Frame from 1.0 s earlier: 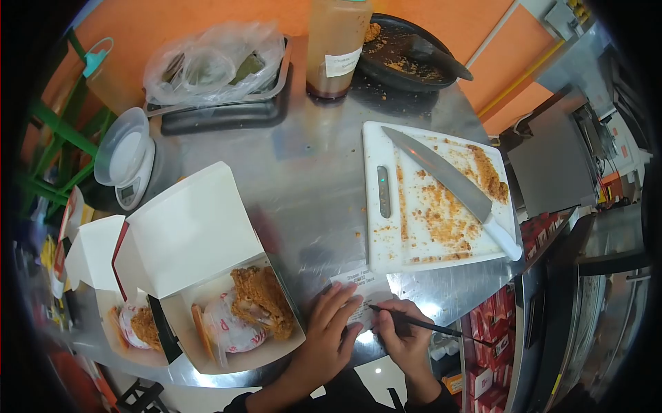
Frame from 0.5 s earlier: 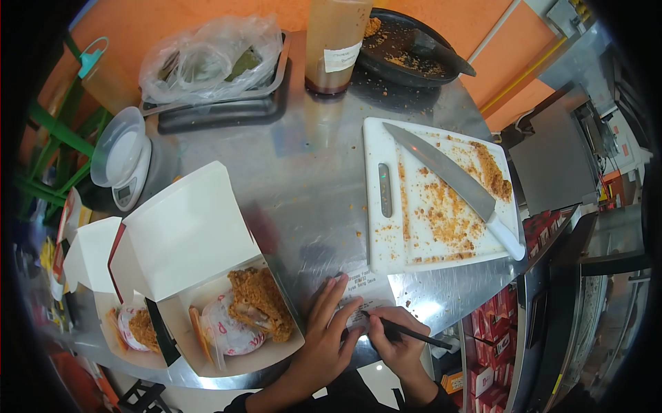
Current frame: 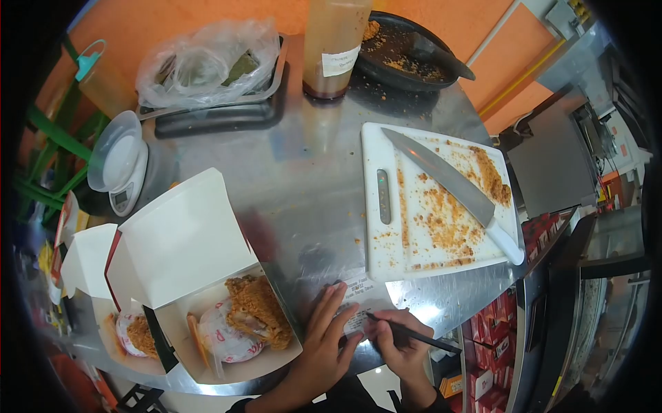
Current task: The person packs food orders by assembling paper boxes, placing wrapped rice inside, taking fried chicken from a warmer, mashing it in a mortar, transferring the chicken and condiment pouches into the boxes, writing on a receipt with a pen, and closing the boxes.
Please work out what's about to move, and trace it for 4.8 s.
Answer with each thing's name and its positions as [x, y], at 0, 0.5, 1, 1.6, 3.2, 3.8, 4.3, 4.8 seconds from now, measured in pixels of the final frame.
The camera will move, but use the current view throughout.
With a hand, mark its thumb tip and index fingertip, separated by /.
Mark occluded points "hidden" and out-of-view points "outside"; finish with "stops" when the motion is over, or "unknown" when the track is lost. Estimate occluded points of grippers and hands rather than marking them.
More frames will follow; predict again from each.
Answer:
black pen: [414, 335] [406, 336] [421, 334] [409, 336] [410, 334] [374, 327] [368, 330] [362, 334]
large red paper meal box: [215, 296] [215, 296] [215, 296] [215, 296] [215, 296] [215, 296] [224, 299] [244, 313]
left hand: [358, 336]/[356, 306] [356, 336]/[354, 303] [360, 337]/[357, 306] [359, 335]/[356, 304] [360, 338]/[358, 304] [360, 343]/[354, 331] [126, 337]/[113, 324] [173, 351]/[169, 350]
right hand: [379, 320]/[379, 312] [364, 327]/[367, 318] [375, 325]/[377, 316] [368, 328]/[370, 320] [370, 323]/[371, 314] [382, 306]/[353, 290] [231, 244]/[243, 214] [324, 350]/[312, 329]

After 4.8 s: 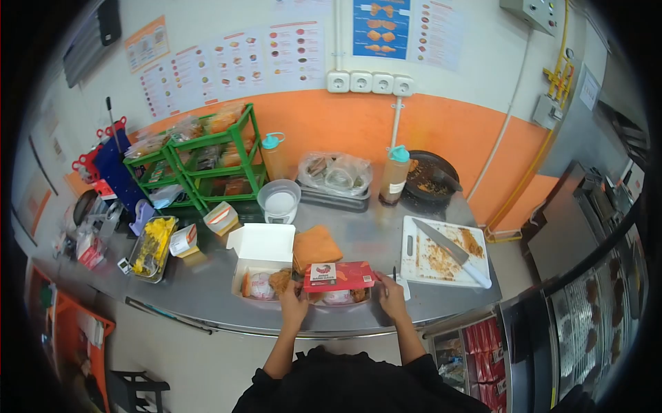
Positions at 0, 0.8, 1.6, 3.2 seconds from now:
left hand: [304, 284]/[300, 284] [311, 306]/[307, 288] [314, 312]/[315, 298] unknown
right hand: [379, 281]/[377, 270] [366, 301]/[366, 282] [368, 310]/[367, 303] unknown

